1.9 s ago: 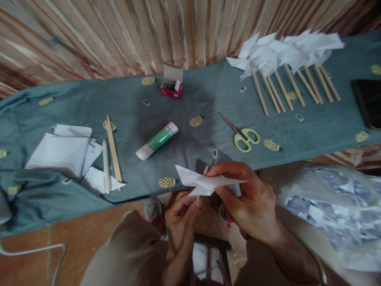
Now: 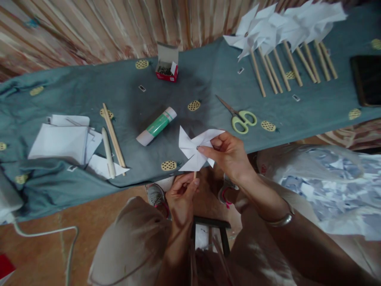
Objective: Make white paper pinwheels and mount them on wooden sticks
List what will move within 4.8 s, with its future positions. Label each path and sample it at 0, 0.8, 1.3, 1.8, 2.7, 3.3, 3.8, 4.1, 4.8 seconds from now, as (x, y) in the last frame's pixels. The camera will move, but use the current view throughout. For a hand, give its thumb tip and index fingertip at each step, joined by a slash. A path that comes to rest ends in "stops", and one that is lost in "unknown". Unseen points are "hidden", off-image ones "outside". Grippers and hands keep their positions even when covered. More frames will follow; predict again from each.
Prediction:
white paper pinwheel: (197, 149) (194, 148) (218, 118) (208, 118) (189, 108) (188, 105) (189, 108) (194, 114) (214, 133)
wooden stick: (194, 178) (192, 181) (210, 168) (204, 162) (192, 154) (191, 153) (193, 155) (194, 161) (196, 178)
left hand: (200, 179)/(195, 176) (200, 182)/(192, 175) (221, 166)/(211, 160) (213, 160)/(207, 157) (199, 154)/(192, 150) (199, 152)/(192, 148) (200, 153)/(194, 149) (201, 160)/(195, 155) (205, 178)/(201, 171)
right hand: (198, 149)/(211, 146) (192, 147)/(194, 134) (220, 116)/(221, 107) (210, 118)/(212, 108) (209, 115)/(211, 118) (204, 123)/(204, 126) (205, 120)/(205, 126) (219, 108)/(213, 114) (225, 117)/(213, 118)

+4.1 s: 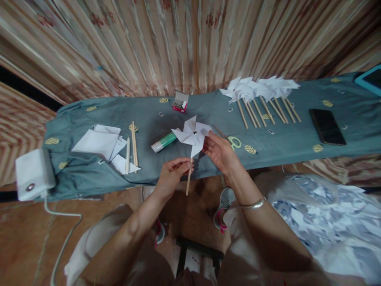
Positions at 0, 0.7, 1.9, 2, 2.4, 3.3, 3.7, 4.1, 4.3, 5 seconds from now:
white paper pinwheel: (194, 133) (205, 146) (206, 145) (206, 145) (206, 145) (202, 144) (203, 143) (204, 143) (203, 145) (202, 147)
wooden stick: (190, 164) (191, 176) (192, 175) (192, 175) (192, 176) (191, 174) (191, 173) (186, 163) (187, 156) (188, 153)
left hand: (196, 163)/(192, 162) (197, 176)/(195, 174) (199, 174)/(196, 172) (198, 173)/(196, 172) (198, 173)/(196, 171) (198, 172)/(195, 170) (197, 171)/(194, 169) (193, 161)/(188, 162) (192, 157)/(189, 157) (192, 154)/(190, 154)
right hand: (209, 131)/(207, 135) (211, 136)/(206, 137) (209, 140)/(210, 141) (209, 141)/(210, 142) (208, 140)/(208, 139) (203, 146)/(206, 137) (204, 144)/(207, 138) (206, 144)/(207, 140) (205, 146)/(205, 141) (205, 148)/(206, 146)

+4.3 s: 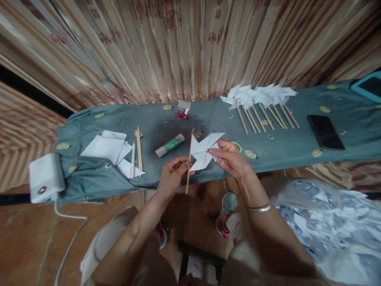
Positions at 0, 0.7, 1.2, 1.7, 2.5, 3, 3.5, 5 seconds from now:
white paper pinwheel: (205, 150) (204, 152) (204, 160) (207, 167) (197, 182) (200, 177) (201, 174) (199, 172)
wooden stick: (190, 160) (191, 157) (191, 154) (194, 156) (193, 177) (195, 181) (194, 187) (193, 191)
left hand: (195, 161)/(192, 162) (195, 159)/(192, 158) (193, 157)/(192, 165) (195, 158)/(196, 161) (194, 175)/(197, 182) (194, 182)/(193, 196) (195, 185)/(196, 196) (193, 187)/(191, 205)
right hand: (207, 152)/(207, 147) (207, 153)/(208, 151) (206, 159)/(206, 156) (211, 166)/(210, 163) (208, 182)/(201, 181) (210, 178)/(203, 177) (212, 174)/(204, 172) (210, 171)/(203, 168)

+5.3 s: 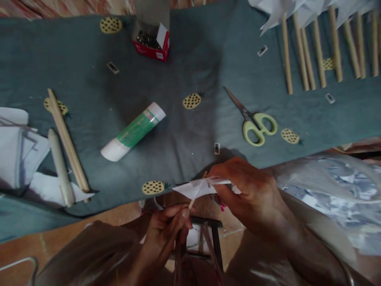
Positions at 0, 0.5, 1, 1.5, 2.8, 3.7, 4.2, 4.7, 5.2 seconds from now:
white paper pinwheel: (201, 187) (201, 174) (201, 171) (200, 177) (200, 173) (200, 176) (200, 173) (198, 135) (210, 84)
wooden stick: (190, 205) (187, 231) (191, 238) (198, 237) (177, 234) (166, 229) (169, 230) (167, 218) (193, 177)
left hand: (190, 207)/(192, 226) (197, 227)/(199, 215) (203, 243)/(202, 218) (209, 236)/(207, 220) (190, 229)/(192, 225) (181, 227)/(184, 223) (182, 227)/(186, 219) (184, 219)/(189, 200) (211, 175)/(208, 165)
right hand: (216, 180)/(210, 184) (209, 174)/(204, 172) (205, 171)/(206, 170) (202, 179)/(210, 174) (206, 172)/(211, 173) (202, 179)/(209, 175) (201, 178)/(208, 167) (221, 126)/(226, 126) unknown

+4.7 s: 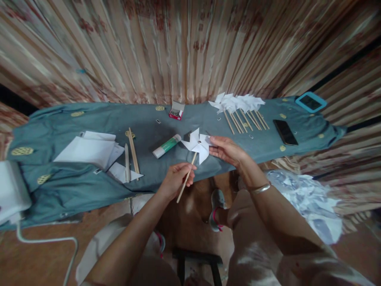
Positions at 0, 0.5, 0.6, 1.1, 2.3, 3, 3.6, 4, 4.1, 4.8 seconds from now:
white paper pinwheel: (198, 143) (202, 127) (202, 127) (199, 126) (198, 124) (196, 124) (197, 124) (197, 124) (197, 124) (202, 127)
wooden stick: (188, 173) (198, 156) (198, 156) (197, 155) (199, 153) (196, 152) (198, 153) (198, 153) (198, 153) (199, 156)
left hand: (197, 165)/(196, 169) (204, 150)/(203, 154) (204, 149)/(203, 153) (203, 149)/(201, 153) (206, 149)/(202, 149) (203, 149)/(201, 149) (203, 150)/(201, 150) (204, 150)/(201, 150) (204, 150)/(202, 151) (206, 153)/(203, 152)
right hand: (206, 139)/(208, 140) (219, 122)/(217, 132) (219, 122)/(217, 132) (217, 128)/(216, 135) (212, 132)/(213, 135) (204, 140)/(204, 142) (200, 143)/(201, 146) (198, 145)/(199, 147) (198, 145)/(199, 148) (221, 121)/(219, 133)

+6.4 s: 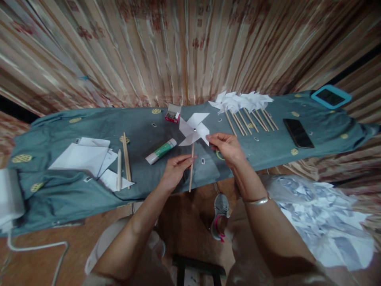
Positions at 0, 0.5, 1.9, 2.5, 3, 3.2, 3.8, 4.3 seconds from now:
white paper pinwheel: (195, 130) (198, 131) (198, 139) (189, 146) (189, 147) stops
wooden stick: (192, 161) (195, 163) (205, 168) (197, 169) stops
left hand: (197, 159)/(197, 157) (200, 161)/(199, 160) (178, 148)/(171, 138) (183, 148)/(182, 146) (182, 150)/(181, 149) (183, 150)/(182, 150) (183, 153)/(183, 154) (183, 153)/(183, 154)
right hand: (203, 136)/(208, 142) (203, 134)/(205, 138) (197, 142)/(200, 141) (188, 147)/(190, 147) (188, 149)/(190, 147) stops

